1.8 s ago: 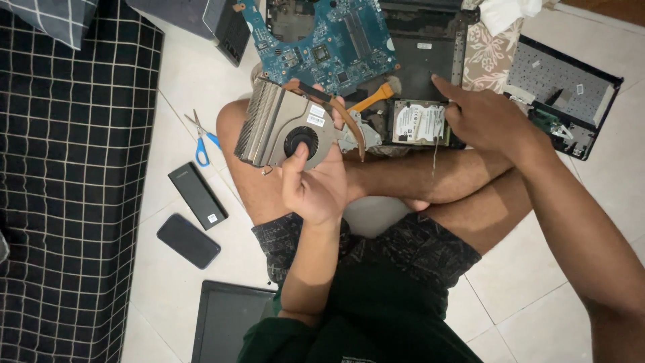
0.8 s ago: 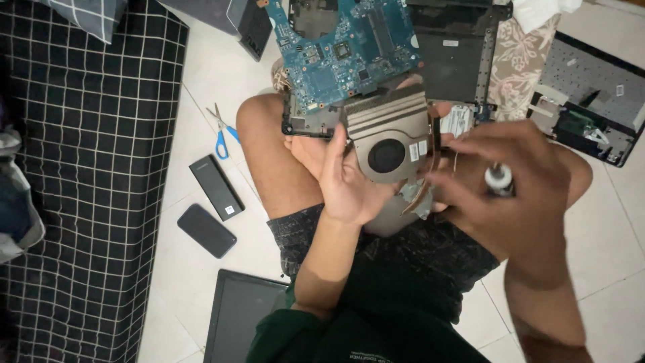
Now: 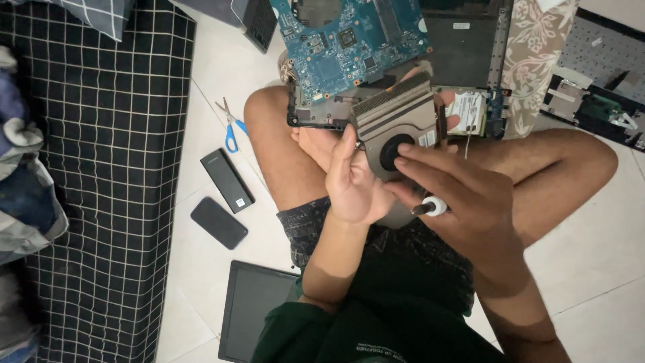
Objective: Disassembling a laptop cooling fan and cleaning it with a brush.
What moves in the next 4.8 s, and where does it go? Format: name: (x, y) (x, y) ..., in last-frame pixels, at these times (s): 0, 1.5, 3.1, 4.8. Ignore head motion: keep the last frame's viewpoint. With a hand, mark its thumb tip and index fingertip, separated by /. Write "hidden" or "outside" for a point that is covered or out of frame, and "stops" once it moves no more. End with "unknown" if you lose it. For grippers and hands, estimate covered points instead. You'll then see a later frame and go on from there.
laptop cooling fan with heatsink: (400, 131) (413, 147) (369, 182) (387, 184)
black and white screwdriver: (435, 207) (483, 196) (462, 223) (456, 245)
left hand: (349, 131)/(393, 107) (401, 146)/(418, 81) (338, 172)/(400, 135) (365, 184)/(403, 171)
right hand: (388, 182)/(399, 158) (464, 197)/(430, 149) (415, 224)/(416, 220) (472, 160)/(425, 184)

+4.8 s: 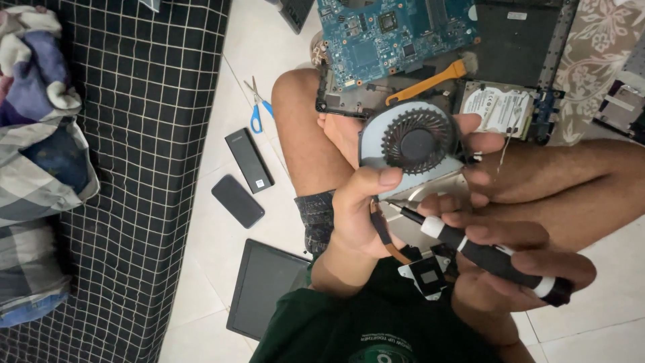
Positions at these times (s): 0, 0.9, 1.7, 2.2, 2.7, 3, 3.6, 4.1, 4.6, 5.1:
laptop cooling fan with heatsink: (415, 182) (425, 184) (423, 183) (420, 188) (424, 186) (393, 169) (317, 137) (381, 168) (391, 171) (399, 157)
black and white screwdriver: (484, 254) (493, 252) (498, 250) (501, 265) (504, 280) (586, 268) (550, 109) (530, 113) (506, 118) (506, 118)
orange-handled brush: (431, 82) (431, 82) (431, 82) (431, 82) (431, 82) (431, 82) (431, 82) (440, 87) (541, 80) (512, 236)
left hand: (392, 179)/(434, 169) (411, 174)/(479, 119) (411, 173)/(479, 119) (371, 162)/(482, 129) (377, 163)/(486, 128) (330, 158)/(429, 108) (258, 119)/(320, 73) (329, 149)/(420, 103) (343, 152)/(432, 100) (349, 119)/(423, 92)
right hand: (515, 165)/(457, 185) (547, 166)/(480, 182) (510, 237)/(506, 194) unknown

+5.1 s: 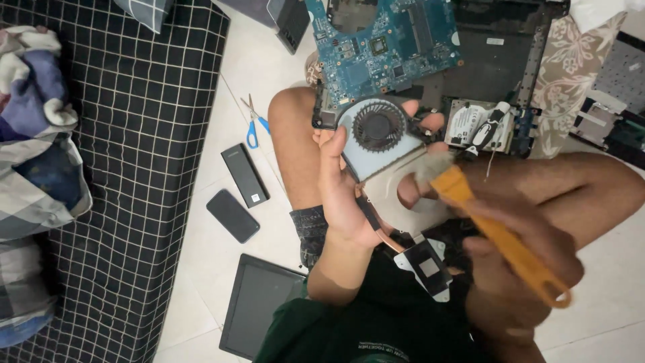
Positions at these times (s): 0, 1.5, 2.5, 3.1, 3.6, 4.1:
laptop cooling fan with heatsink: (391, 166) (384, 162) (391, 171) (405, 175) (395, 166) (389, 163)
orange-handled brush: (494, 230) (457, 191) (460, 239) (495, 225) (479, 206) (465, 249)
left hand: (343, 131)/(412, 107) (345, 135)/(392, 103) (353, 156)/(423, 112) (375, 168)/(435, 114) (323, 158)/(421, 112) (321, 129)/(406, 107)
right hand: (476, 233)/(470, 222) (425, 178)/(424, 178) (465, 216)/(463, 210) (455, 216)/(445, 208) (475, 174)/(491, 194) (470, 242)/(453, 214)

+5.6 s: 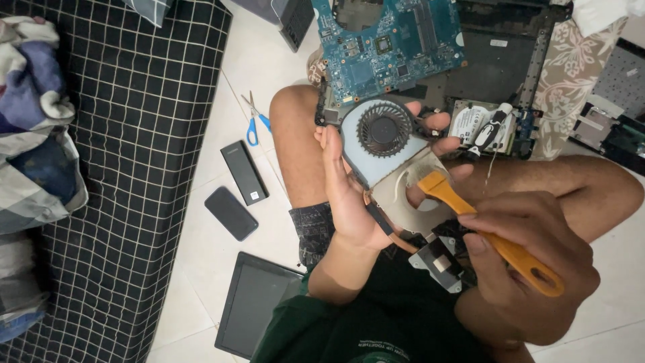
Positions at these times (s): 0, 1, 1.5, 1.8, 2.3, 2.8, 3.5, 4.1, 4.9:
laptop cooling fan with heatsink: (397, 167) (403, 174) (416, 179) (419, 180) (419, 181) (441, 193) (447, 201) (451, 198) (446, 194)
orange-handled brush: (482, 227) (496, 217) (560, 224) (536, 230) (530, 231) (532, 217) (568, 192) (589, 201) (571, 235)
left hand: (331, 130)/(417, 110) (340, 143)/(427, 116) (357, 146)/(451, 124) (361, 148)/(454, 123) (362, 149)/(453, 125) (401, 163)/(479, 154) (420, 170)/(476, 151) (416, 165)/(476, 152) (396, 158)/(490, 145)
right hand: (466, 228)/(467, 218) (481, 222)/(469, 222) (381, 154)/(407, 146) (586, 274)/(529, 225) (538, 237)/(517, 225) (523, 231)/(499, 217) (610, 208)/(564, 201) (636, 198)/(556, 206) (601, 211)/(557, 222)

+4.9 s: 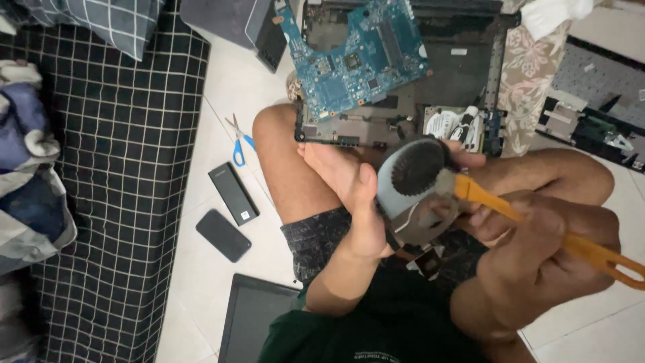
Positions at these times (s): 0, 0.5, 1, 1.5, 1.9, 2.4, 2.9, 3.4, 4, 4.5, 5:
laptop cooling fan with heatsink: (418, 196) (434, 206) (377, 174) (365, 166) (367, 167) (369, 168) (359, 160) (364, 184) (371, 186) (390, 188) (389, 183)
orange-handled brush: (534, 224) (540, 197) (542, 222) (477, 209) (474, 210) (476, 184) (482, 165) (537, 171) (528, 196) (456, 215) (479, 180)
left hand: (368, 166)/(454, 146) (400, 167)/(460, 176) (303, 145)/(393, 120) (295, 147)/(370, 108) (298, 146)/(375, 111) (300, 151)/(370, 108) (294, 155)/(355, 105) (287, 182)/(368, 132) (292, 190)/(380, 134) (333, 187)/(414, 138) (321, 180)/(409, 131)
right hand: (556, 199)/(522, 213) (557, 209)/(517, 192) (511, 256)/(527, 217) (489, 213)/(473, 203) (487, 212)/(475, 203) (477, 191)/(458, 185) (485, 165)/(476, 160) (563, 176)/(542, 168) (536, 217)/(529, 202) (436, 243)/(431, 222) (475, 165)/(466, 159)

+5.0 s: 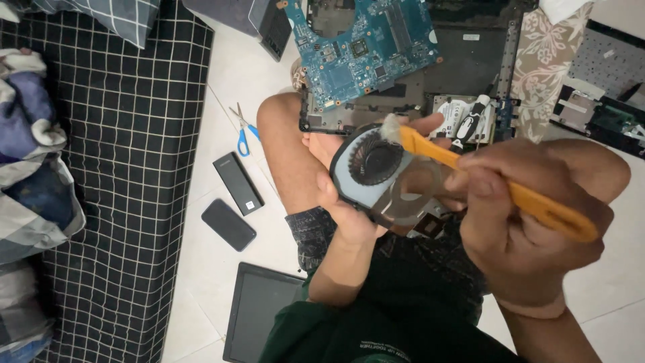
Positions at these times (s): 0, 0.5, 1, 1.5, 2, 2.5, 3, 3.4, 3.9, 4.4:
laptop cooling fan with heatsink: (391, 179) (361, 169) (365, 172) (357, 172) (361, 165) (364, 153) (381, 169) (390, 176) (375, 162) (369, 179)
orange-handled brush: (484, 178) (520, 190) (444, 196) (468, 195) (436, 224) (467, 165) (414, 213) (458, 166) (473, 215) (515, 229)
left hand: (322, 176)/(413, 126) (283, 179)/(355, 118) (297, 191)/(367, 122) (279, 176)/(350, 121) (292, 175)/(362, 112) (293, 155)/(363, 102) (320, 171)/(396, 114) (328, 169)/(406, 119) (311, 163)/(390, 116) (287, 180)/(373, 127)
right hand: (480, 163)/(471, 156) (535, 180)/(494, 190) (444, 195)/(423, 185) (470, 192)/(457, 194) (426, 229)/(403, 225) (471, 167)/(447, 162) (386, 234)/(386, 216) (449, 154)/(436, 150) (472, 207)/(452, 210) (512, 221)/(487, 212)

